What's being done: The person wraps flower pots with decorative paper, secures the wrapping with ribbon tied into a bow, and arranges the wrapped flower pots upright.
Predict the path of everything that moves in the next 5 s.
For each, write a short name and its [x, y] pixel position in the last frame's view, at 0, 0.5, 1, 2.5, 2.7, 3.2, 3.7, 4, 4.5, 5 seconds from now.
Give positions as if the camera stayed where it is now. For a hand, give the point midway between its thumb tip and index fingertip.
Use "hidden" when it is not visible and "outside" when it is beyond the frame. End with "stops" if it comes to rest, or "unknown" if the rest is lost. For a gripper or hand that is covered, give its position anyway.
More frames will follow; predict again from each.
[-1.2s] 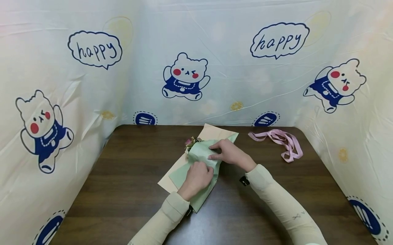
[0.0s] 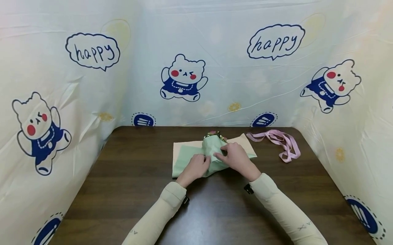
left hand: [202, 162] [203, 161] [206, 162] [205, 163] [203, 162] [201, 164] [176, 153] [168, 158] stops
right hand: [214, 157] [211, 155] [216, 154] [214, 155] [214, 154] [209, 156] stops

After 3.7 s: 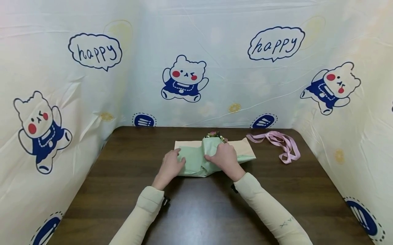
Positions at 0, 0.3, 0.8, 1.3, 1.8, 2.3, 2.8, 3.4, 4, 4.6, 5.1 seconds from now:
left hand: [176, 154] [169, 158] [168, 157] [166, 160] [165, 162] [169, 164] [172, 161] [180, 156] [185, 175] [175, 172] [187, 162]

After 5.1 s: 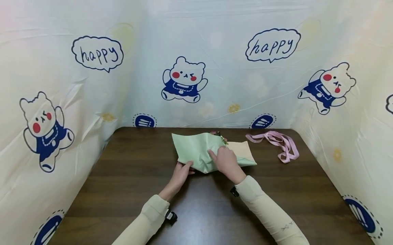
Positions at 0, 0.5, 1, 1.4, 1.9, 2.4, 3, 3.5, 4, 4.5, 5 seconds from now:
left hand: [187, 161] [185, 159] [185, 158] [184, 158] [186, 158] [186, 158] [190, 155] [196, 151] [199, 151] stops

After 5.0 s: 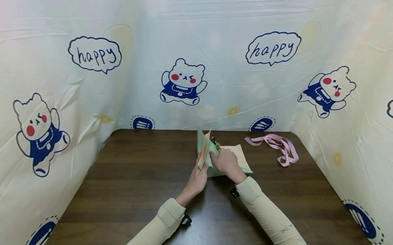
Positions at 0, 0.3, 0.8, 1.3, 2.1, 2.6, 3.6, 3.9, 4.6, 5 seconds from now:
left hand: [198, 156] [199, 155] [200, 157] [205, 156] [201, 157] [205, 157] [210, 160] [212, 162] [215, 162] [216, 164]
right hand: [209, 157] [211, 158] [210, 158] [212, 162] [213, 164] [215, 165] [223, 164] [225, 166] [235, 163] [238, 160]

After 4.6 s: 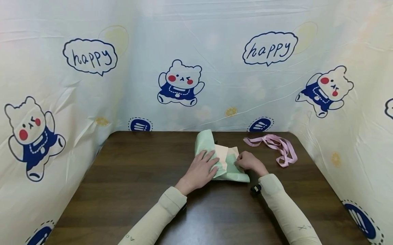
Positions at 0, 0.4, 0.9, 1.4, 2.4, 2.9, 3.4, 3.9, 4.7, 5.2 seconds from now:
right hand: [233, 165] [237, 161] [238, 160] [237, 160] [233, 160] [233, 162] [231, 163] [233, 166] [224, 159] [220, 158]

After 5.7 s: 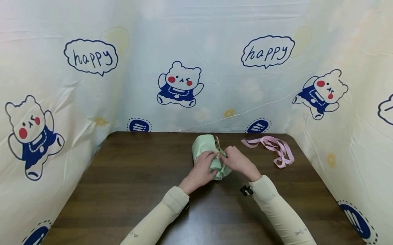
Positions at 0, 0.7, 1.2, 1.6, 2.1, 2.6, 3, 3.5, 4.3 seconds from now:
left hand: [212, 163] [205, 164] [203, 164] [198, 166] [193, 165] [193, 166] [191, 164] [191, 162] [203, 167]
right hand: [218, 159] [213, 159] [206, 161] [199, 162] [194, 164] [195, 161] [196, 160] [198, 165] [199, 165]

